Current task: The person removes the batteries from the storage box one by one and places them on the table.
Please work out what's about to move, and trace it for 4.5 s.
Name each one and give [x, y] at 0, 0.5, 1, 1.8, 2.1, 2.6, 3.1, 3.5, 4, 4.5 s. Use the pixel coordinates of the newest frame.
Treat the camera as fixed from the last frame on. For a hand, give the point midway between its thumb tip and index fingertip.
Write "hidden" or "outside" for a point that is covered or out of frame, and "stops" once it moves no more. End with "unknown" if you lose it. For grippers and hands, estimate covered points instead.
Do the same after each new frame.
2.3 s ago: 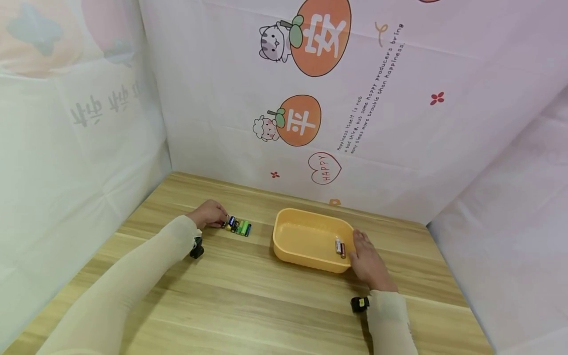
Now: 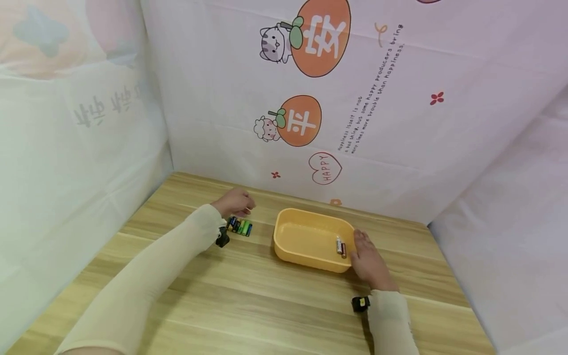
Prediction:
left hand: [260, 205] [277, 207] [286, 207] [309, 215] [317, 218] [325, 227] [338, 233] [341, 240] [344, 245] [342, 247]

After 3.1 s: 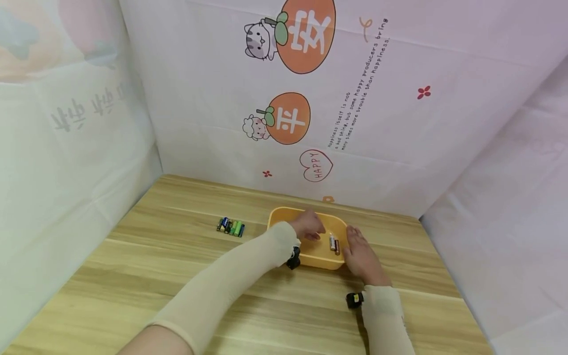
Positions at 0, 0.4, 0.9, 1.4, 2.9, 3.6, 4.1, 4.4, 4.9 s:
white battery: [332, 243] [332, 243] hidden hidden [325, 245] [330, 236] [324, 232] [319, 230] [303, 223]
left hand: [330, 231] [334, 237] [337, 243] [335, 244] [331, 242] [337, 237] [332, 230] [327, 228] [310, 221]

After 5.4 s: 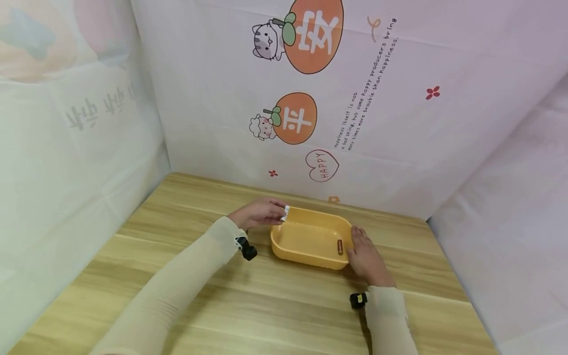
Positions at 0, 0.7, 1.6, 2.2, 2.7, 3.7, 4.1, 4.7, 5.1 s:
white battery: [285, 213] [262, 208] [244, 209] [230, 210] [223, 212] [222, 218] stops
left hand: [293, 210] [271, 206] [250, 205] [236, 208] [228, 210] [229, 216] stops

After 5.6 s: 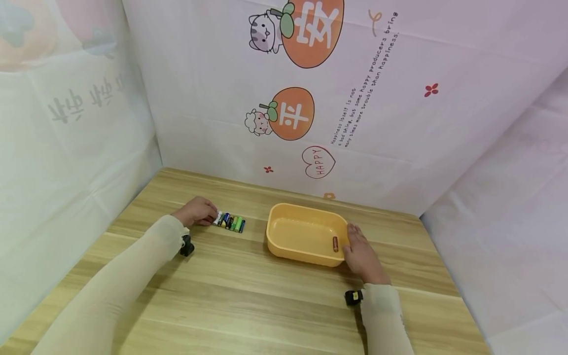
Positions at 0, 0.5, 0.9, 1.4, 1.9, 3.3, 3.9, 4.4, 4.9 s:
left hand: [223, 213] [229, 205] [246, 202] [265, 198] [274, 197] [301, 208] [317, 218] [321, 223] [324, 229]

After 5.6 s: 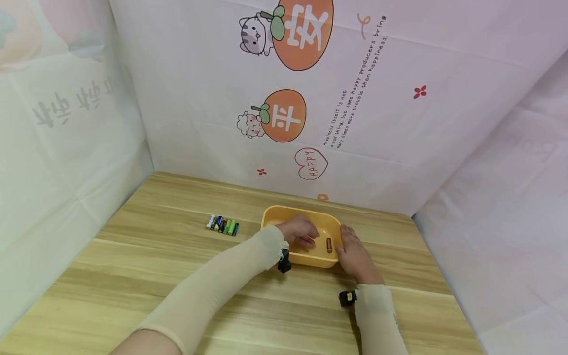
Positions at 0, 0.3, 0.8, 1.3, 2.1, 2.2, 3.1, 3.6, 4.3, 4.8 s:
dark red battery: [329, 245] [329, 245] [329, 245] [329, 245] [335, 243] [335, 242] [325, 229] [315, 224] [299, 219] [285, 212]
left hand: [324, 234] [326, 235] [330, 238] [338, 243] [343, 244] [343, 244] [334, 227] [324, 223] [308, 217] [294, 209]

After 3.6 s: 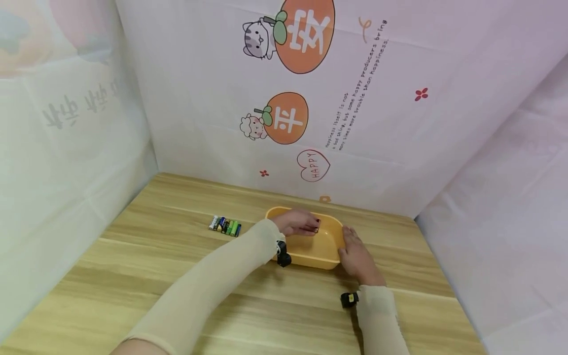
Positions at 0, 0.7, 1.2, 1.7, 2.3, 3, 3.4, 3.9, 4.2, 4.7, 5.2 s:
dark red battery: [317, 225] [301, 220] [287, 213] [272, 212] [251, 211] [231, 212] [224, 215] [213, 218] [209, 220] stops
left hand: [326, 224] [309, 218] [296, 210] [280, 209] [259, 209] [238, 208] [230, 210] [219, 212] [216, 215] stops

